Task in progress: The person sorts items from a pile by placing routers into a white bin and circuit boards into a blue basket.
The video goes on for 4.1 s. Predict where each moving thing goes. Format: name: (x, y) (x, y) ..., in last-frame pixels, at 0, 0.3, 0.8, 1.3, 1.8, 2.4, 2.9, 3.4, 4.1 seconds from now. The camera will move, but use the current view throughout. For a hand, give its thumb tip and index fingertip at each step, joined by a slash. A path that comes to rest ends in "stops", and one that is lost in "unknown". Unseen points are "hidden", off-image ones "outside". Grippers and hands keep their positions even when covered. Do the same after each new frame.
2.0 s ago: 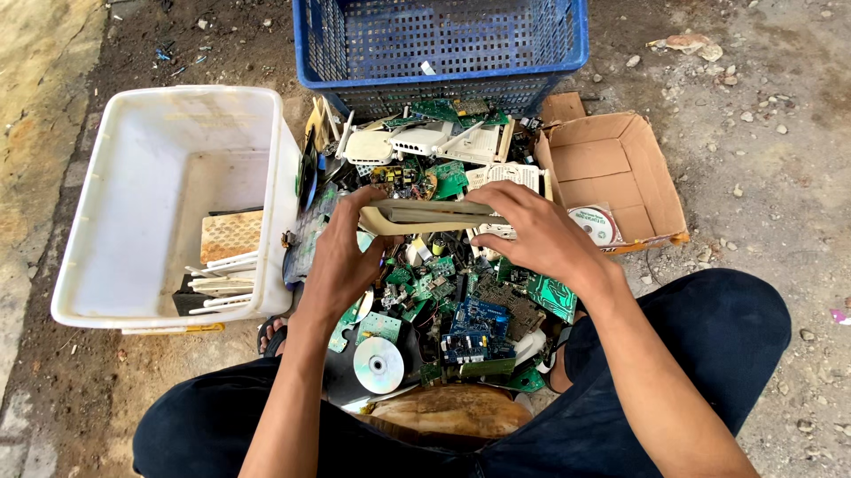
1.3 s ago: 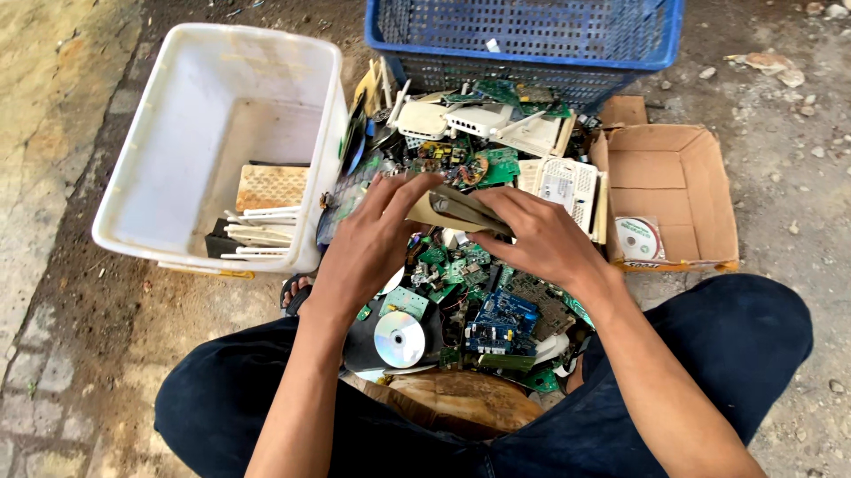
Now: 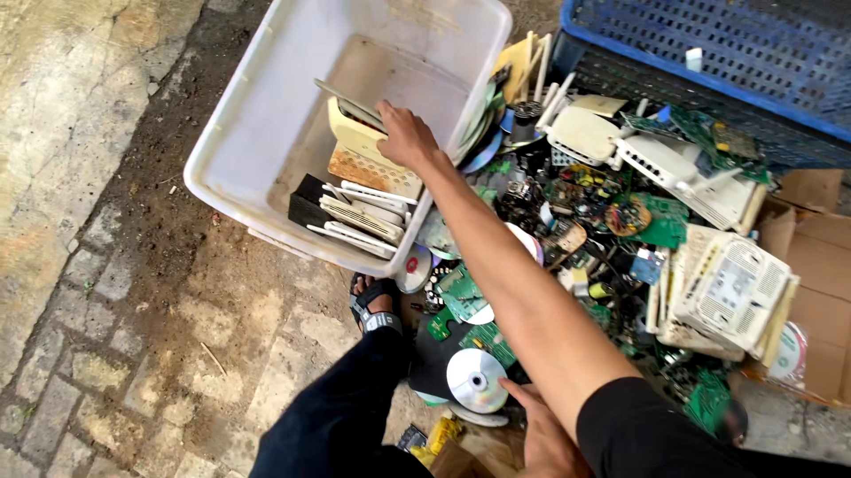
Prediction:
cream router with gray antennas: (364, 130) (373, 172) (369, 182) (385, 189) stops
white router with gray label and yellowed antennas: (739, 289) (739, 289) (739, 289) (739, 289) (743, 299) (824, 275) (801, 306) (786, 386) (750, 360)
left hand: (562, 466)/(544, 445) (544, 402)/(514, 384) (544, 415)/(526, 397) (564, 375)/(550, 366) (560, 355)/(559, 344) (771, 319)/(721, 296) (754, 297)/(747, 270) (774, 342)/(764, 302) (758, 301)/(748, 263)
right hand: (390, 140)/(382, 117) (395, 175)/(382, 148) (395, 183)/(387, 155) (576, 256)/(569, 242) (691, 316)/(772, 339) (822, 342)/outside outside outside outside

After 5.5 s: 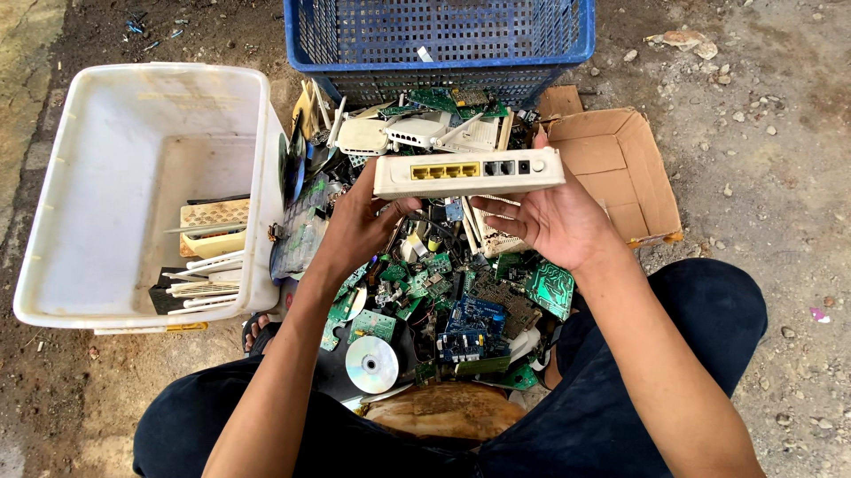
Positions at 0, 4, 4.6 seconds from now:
white router with gray label and yellowed antennas: (468, 173) (216, 244) (213, 240)
left hand: (421, 204)/(407, 161) (432, 355)/(422, 337) (381, 316)/(379, 307)
right hand: (543, 135)/(487, 167) (239, 245)/(238, 235) (345, 231)/(332, 217)

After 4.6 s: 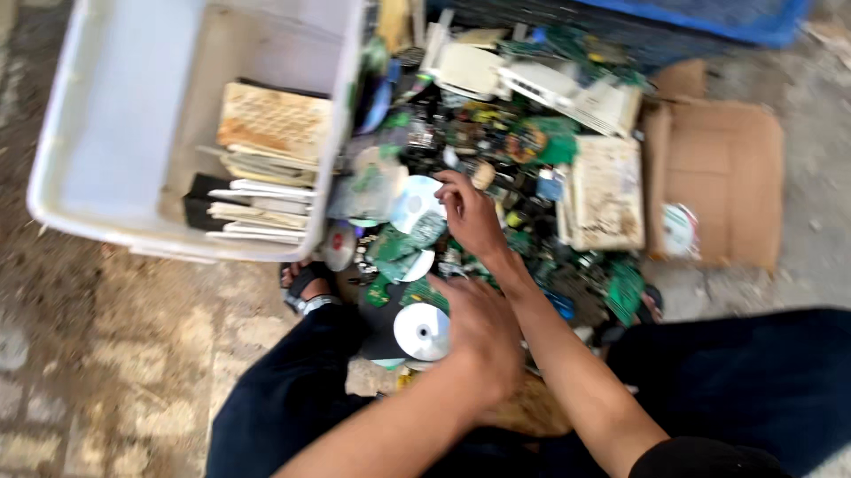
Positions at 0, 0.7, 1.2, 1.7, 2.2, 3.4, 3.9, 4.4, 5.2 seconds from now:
dirty white router with long antennas: (605, 193) (607, 188) (622, 210) (637, 220) (607, 265) (604, 277) (641, 276) (709, 243) (682, 271)
left hand: (494, 317)/(481, 298) (504, 250)/(505, 238) (724, 283)/(627, 237) (637, 251)/(594, 226) (617, 242)/(593, 201) (613, 219)/(556, 193) (600, 246)/(611, 192) (611, 253)/(635, 228) (629, 241)/(627, 134)
right hand: (448, 197)/(436, 177) (581, 231)/(658, 201) (672, 246)/(685, 236) (752, 227)/(783, 199) (729, 230)/(708, 232) (732, 227)/(703, 217) (788, 231)/(755, 226) (848, 266)/(818, 263) (687, 286)/(811, 184)

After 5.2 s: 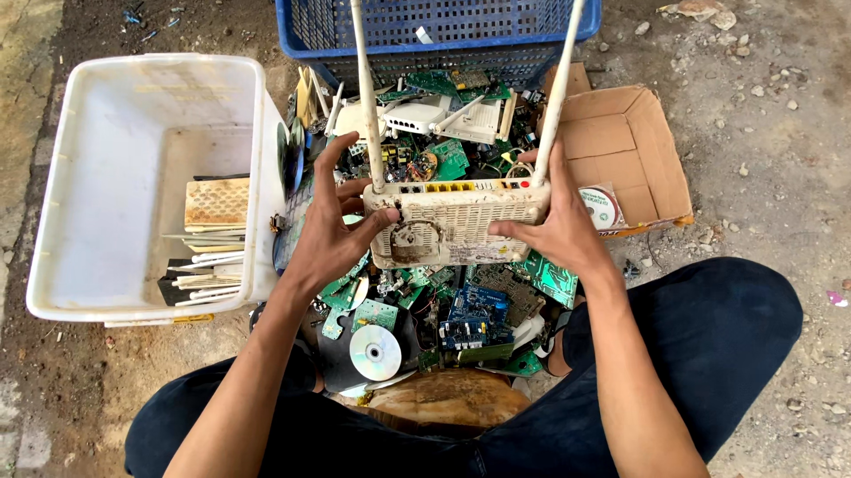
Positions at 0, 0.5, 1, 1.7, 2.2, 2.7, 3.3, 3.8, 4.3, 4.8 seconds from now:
dirty white router with long antennas: (455, 223) (450, 236) (449, 226) (352, 232) (146, 128) (207, 206) (211, 200) stops
left hand: (394, 209)/(352, 133) (400, 210)/(363, 124) (410, 244)/(408, 180) (312, 246)/(312, 209) (170, 155)/(103, 131) (325, 274)/(317, 279) (301, 280)/(302, 269) (339, 242)/(338, 233) (288, 208)/(297, 205) (313, 188)/(325, 191)
right hand: (482, 236)/(546, 132) (481, 238)/(502, 154) (472, 242)/(517, 141) (391, 254)/(381, 206) (189, 152)/(201, 119) (207, 194)/(207, 171) (228, 185)/(210, 172) (402, 225)/(399, 212) (498, 259)/(498, 252) (502, 252)/(503, 245)

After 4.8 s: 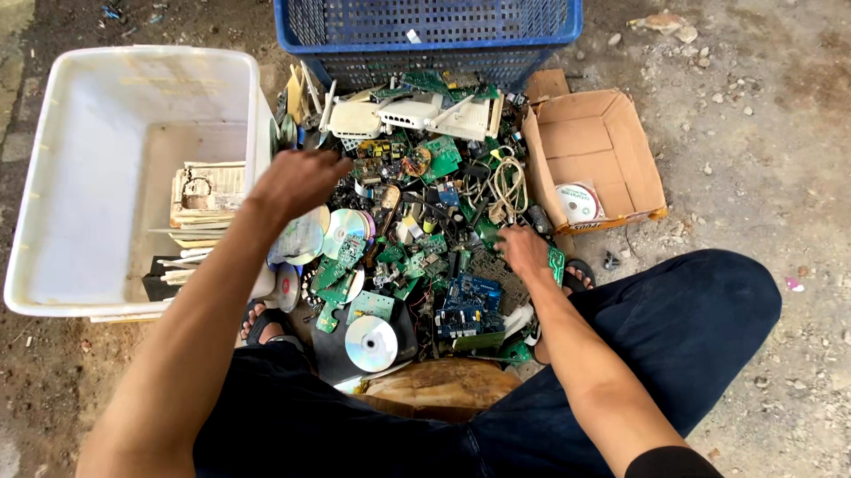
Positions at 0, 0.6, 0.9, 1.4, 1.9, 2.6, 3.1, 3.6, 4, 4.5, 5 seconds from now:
small green circuit board with white components: (495, 236) (454, 141) (448, 148) (451, 143) (467, 171) (438, 82) (433, 23) (377, 28) stops
square green circuit board: (441, 157) (441, 157) (441, 157) (441, 157) (441, 157) (441, 157) (441, 157) (441, 157) (447, 161) (432, 123) (445, 131)
left hand: (328, 170)/(339, 174) (435, 153)/(433, 163) (427, 160)/(429, 162) (419, 160)/(416, 139) (414, 173)/(433, 166) (414, 178)/(417, 136) (462, 242)/(473, 223) (432, 250)/(455, 232) (381, 179)/(388, 160) (398, 133)/(399, 127) (405, 139)/(408, 130)
right hand: (500, 242)/(500, 235) (458, 157)/(463, 154) (480, 150)/(467, 149) (483, 166)/(486, 139) (499, 167)/(500, 170) (461, 95)/(463, 79) (450, 28)/(452, 16) (452, 152)/(461, 151) (468, 161)/(470, 159) (473, 139)/(475, 123) (480, 144)/(482, 140)

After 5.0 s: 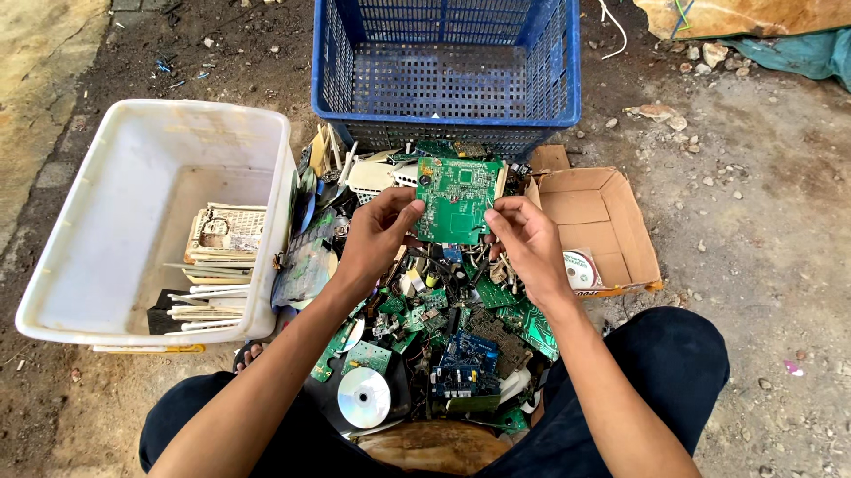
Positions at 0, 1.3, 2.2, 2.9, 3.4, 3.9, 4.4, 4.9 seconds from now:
square green circuit board: (457, 200) (463, 197) (465, 165) (414, 104) (380, 114) (380, 114) hidden hidden
small white router with black ports: (406, 175) (406, 175) (406, 175) (406, 175) (406, 175) (419, 191) (446, 198) (459, 208)
left hand: (421, 205)/(424, 196) (407, 214)/(434, 188) (413, 242)/(412, 211) (450, 358)/(442, 345) (438, 348)/(423, 351) (381, 284)/(396, 273) (409, 218)/(400, 176) (422, 221)/(413, 191)
right hand: (488, 214)/(490, 210) (510, 218)/(511, 194) (491, 164)/(492, 164) (428, 102)/(431, 95) (415, 129)/(419, 128) (434, 206)/(432, 190) (475, 203)/(475, 178) (481, 231)/(497, 190)

